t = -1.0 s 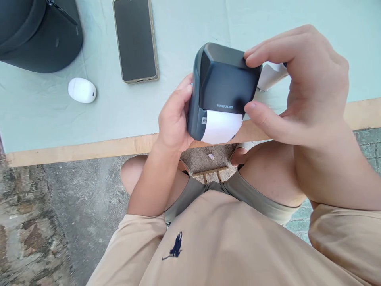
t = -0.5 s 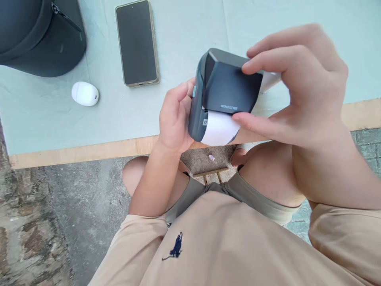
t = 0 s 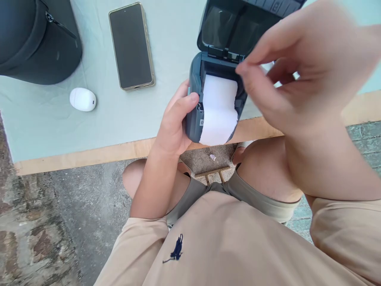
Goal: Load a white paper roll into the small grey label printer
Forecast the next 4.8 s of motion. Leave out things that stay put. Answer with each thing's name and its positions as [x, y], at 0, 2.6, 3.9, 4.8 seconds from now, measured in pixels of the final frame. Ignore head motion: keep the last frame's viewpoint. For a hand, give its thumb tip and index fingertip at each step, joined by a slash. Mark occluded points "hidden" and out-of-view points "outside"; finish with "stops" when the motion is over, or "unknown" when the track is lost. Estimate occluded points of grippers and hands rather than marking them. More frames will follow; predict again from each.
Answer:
thick white paper roll with narrow core: [220, 95] hidden hidden [317, 36]
thin white paper roll with wide ribbed black core: [269, 70] hidden [220, 101] [215, 130]
left hand: [197, 90]/[208, 82] [197, 86]/[209, 75] [222, 119]/[204, 68] [209, 97]/[208, 80]

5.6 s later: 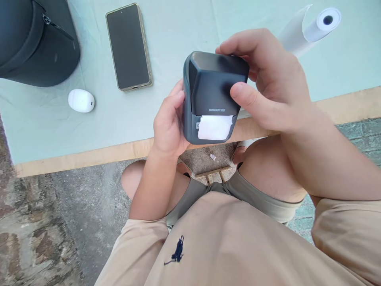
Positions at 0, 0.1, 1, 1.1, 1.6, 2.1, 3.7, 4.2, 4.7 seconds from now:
thick white paper roll with narrow core: [311, 32] [311, 32] [311, 32] [311, 32] [311, 32] hidden [306, 34] [321, 37] [259, 50]
thin white paper roll with wide ribbed black core: [214, 127] [214, 126] [217, 93] [219, 93] [224, 101] [326, 46] [269, 75] stops
left hand: [182, 84]/[206, 84] [180, 83]/[201, 86] [195, 90]/[205, 77] [197, 89]/[208, 77] [205, 95]/[217, 78] [199, 87]/[207, 71] stops
right hand: [233, 90]/[219, 62] [232, 95]/[217, 61] [277, 48]/[262, 50] [264, 65]/[251, 60] [228, 105]/[222, 86] [316, 44]/[297, 28] [287, 67]/[299, 15] [326, 25]/[310, 20] [243, 81]/[247, 47]

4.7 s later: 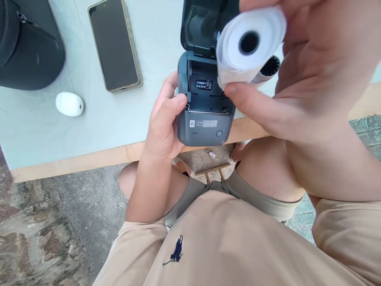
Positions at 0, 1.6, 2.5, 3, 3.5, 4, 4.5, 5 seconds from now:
small grey label printer: [206, 97] [204, 99] [200, 97] [197, 94] [205, 94] [198, 98] [205, 101] [205, 104]
thick white paper roll with narrow core: [249, 46] [223, 62] [199, 96] [197, 102] [206, 104] [200, 135] [205, 138] [208, 136]
left hand: [184, 88]/[195, 70] [184, 95]/[187, 69] [174, 87]/[183, 72] [192, 106]/[182, 70] [202, 122]/[181, 60] [178, 101]/[177, 66] [195, 103]/[195, 76] [171, 79]/[201, 73]
right hand: [234, 82]/[237, 42] [230, 85]/[222, 55] [217, 106]/[218, 104] [213, 117]/[213, 104] unknown

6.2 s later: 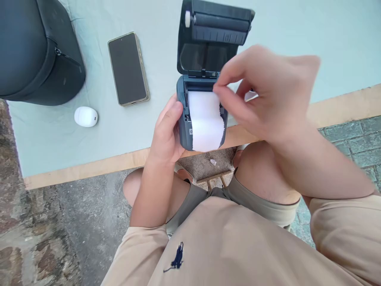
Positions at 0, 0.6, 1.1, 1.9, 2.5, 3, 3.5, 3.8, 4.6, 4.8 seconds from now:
thick white paper roll with narrow core: [204, 108] [270, 74] [334, 41] [297, 62] stops
thin white paper roll with wide ribbed black core: [250, 95] [250, 95] [250, 95] [256, 73] [215, 94] [197, 117] [204, 117] [205, 106] [202, 94] [199, 110]
left hand: [180, 96]/[196, 89] [180, 98]/[191, 92] [179, 98]/[194, 90] [180, 95]/[195, 91] [188, 102]/[193, 91] [184, 105]/[190, 95] [200, 120]/[196, 94] [201, 121]/[196, 94] [202, 120]/[199, 93] [182, 106]/[195, 96]

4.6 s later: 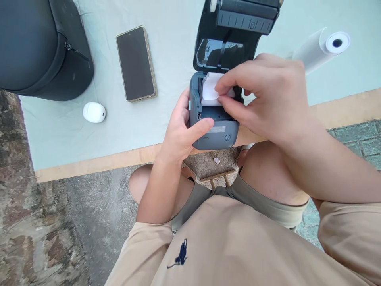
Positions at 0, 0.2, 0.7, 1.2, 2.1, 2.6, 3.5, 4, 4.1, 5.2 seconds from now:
thin white paper roll with wide ribbed black core: [214, 89] [212, 105] [218, 113] [219, 134] [218, 137] [213, 140] [219, 108] [326, 58] [319, 61] [270, 84]
left hand: [215, 116]/[211, 89] [195, 101]/[206, 91] [216, 130]/[206, 93] [214, 134]/[205, 90] [188, 94]/[210, 82] [181, 93]/[203, 93] [202, 101]/[211, 87] [200, 100]/[207, 89] [199, 100]/[207, 89] [200, 101]/[214, 88]
right hand: [228, 95]/[222, 92] [225, 119]/[219, 119] [272, 46]/[258, 15] [232, 118]/[222, 99] [241, 103]/[225, 69] [227, 136]/[220, 79] [225, 109]/[218, 91] [312, 60]/[294, 49] [297, 71]/[296, 52] [303, 73]/[328, 10]

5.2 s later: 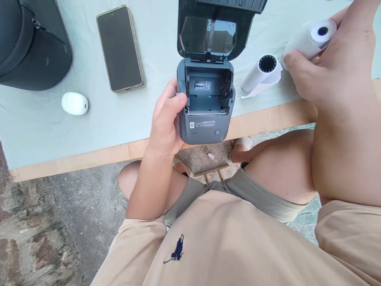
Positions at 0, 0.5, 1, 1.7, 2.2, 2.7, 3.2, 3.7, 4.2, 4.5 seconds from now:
small grey label printer: [206, 95] [205, 97] [202, 99] [199, 101] [205, 97] [211, 96] [210, 98] [211, 99] [210, 103] [204, 104]
thick white paper roll with narrow core: [311, 41] [339, 25] [218, 77] [200, 97] [207, 106] [214, 111] [212, 124] [213, 129] [211, 131] [210, 133]
left hand: [187, 90]/[203, 78] [184, 90]/[200, 77] [184, 86]/[197, 76] [182, 94]/[192, 81] [206, 114]/[197, 83] [209, 121]/[202, 80] [205, 135]/[194, 73] [205, 135]/[196, 80] [202, 103]/[198, 76] [197, 103]/[190, 75]
right hand: [293, 66]/outside [322, 31]/outside [223, 86]/[214, 70] [218, 97]/[213, 96] [219, 123]/[222, 114] [247, 69]/[244, 11] [233, 112]/[227, 97] [229, 112]/[222, 88] [221, 112]/[223, 77] [228, 109]/[231, 75]

